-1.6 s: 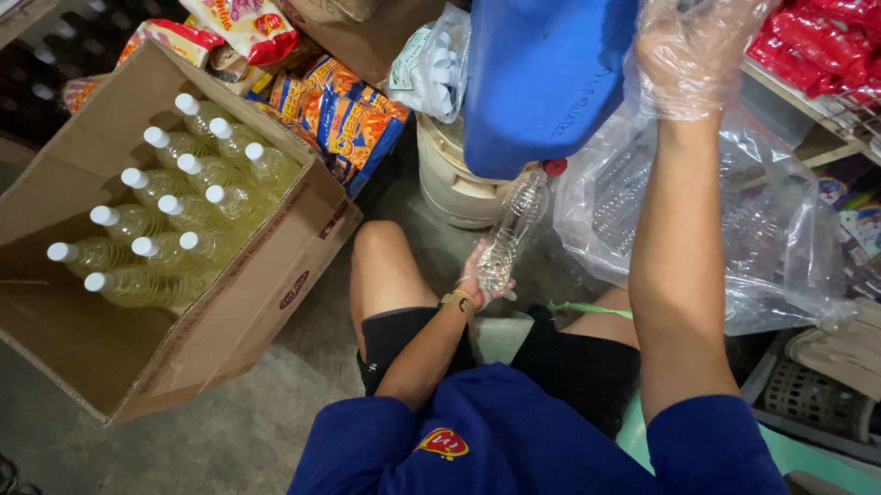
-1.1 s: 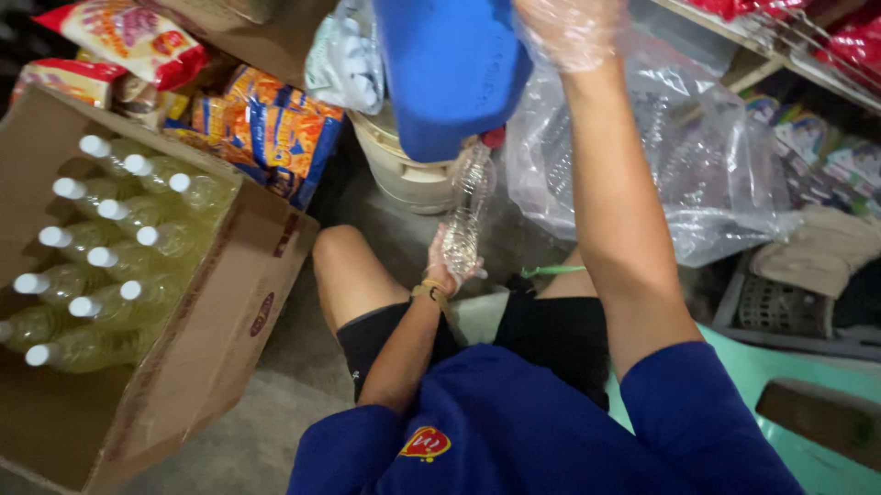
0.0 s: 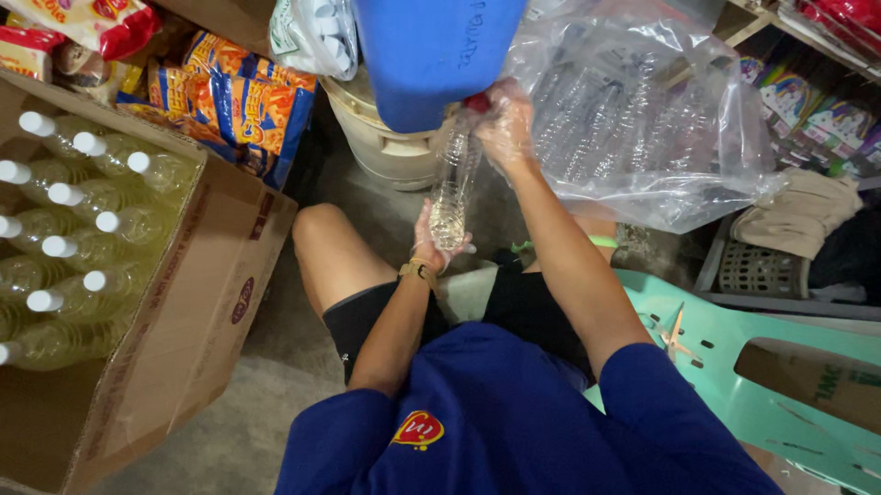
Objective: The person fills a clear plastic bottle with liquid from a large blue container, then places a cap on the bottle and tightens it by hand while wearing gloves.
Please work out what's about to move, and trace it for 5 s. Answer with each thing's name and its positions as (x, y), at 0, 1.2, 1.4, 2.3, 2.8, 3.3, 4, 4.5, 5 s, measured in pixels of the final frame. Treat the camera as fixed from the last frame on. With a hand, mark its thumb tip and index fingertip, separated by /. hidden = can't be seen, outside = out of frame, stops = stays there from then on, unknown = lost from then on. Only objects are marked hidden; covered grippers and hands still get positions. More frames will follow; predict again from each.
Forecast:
right hand: (468, 110)/(476, 99) (493, 162)/(520, 143) (482, 221)/(493, 207) (450, 196)/(464, 163) stops

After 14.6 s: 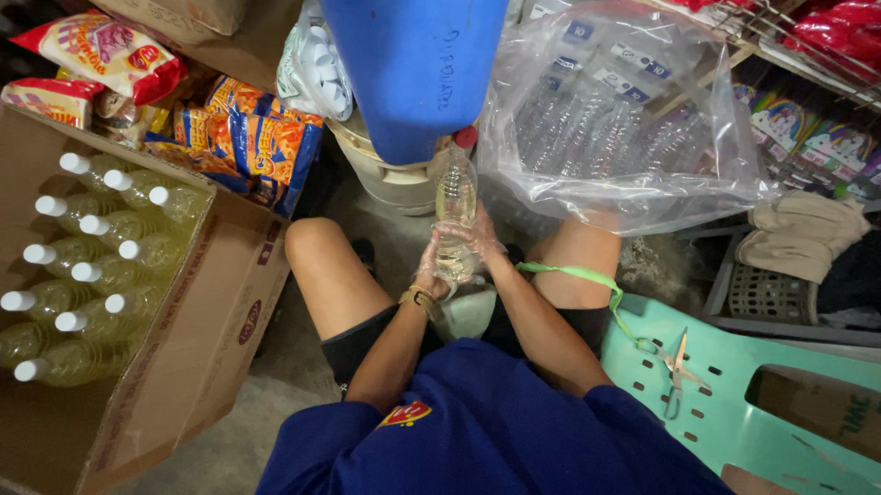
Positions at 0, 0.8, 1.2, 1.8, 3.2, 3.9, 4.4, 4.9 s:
right hand: (440, 229)/(460, 196) (442, 230)/(461, 200) (439, 231)/(458, 199) (434, 231)/(452, 199) (432, 232)/(467, 189) (471, 166)/(486, 139) (462, 149)/(463, 134) (466, 150)/(451, 132)

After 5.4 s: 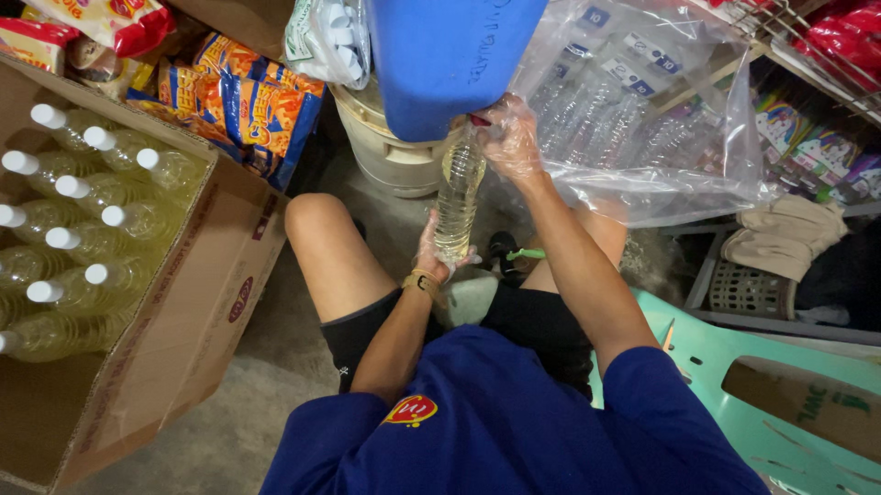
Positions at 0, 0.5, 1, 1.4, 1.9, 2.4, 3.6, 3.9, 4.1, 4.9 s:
right hand: (487, 127)/(474, 108) (480, 122)/(479, 110) (485, 128)/(470, 109) (487, 127)/(469, 112) (482, 127)/(477, 110) (484, 120)/(481, 110) (494, 106)/(498, 123) (474, 116)/(485, 127) (479, 114)/(478, 123) (444, 190)/(460, 158)

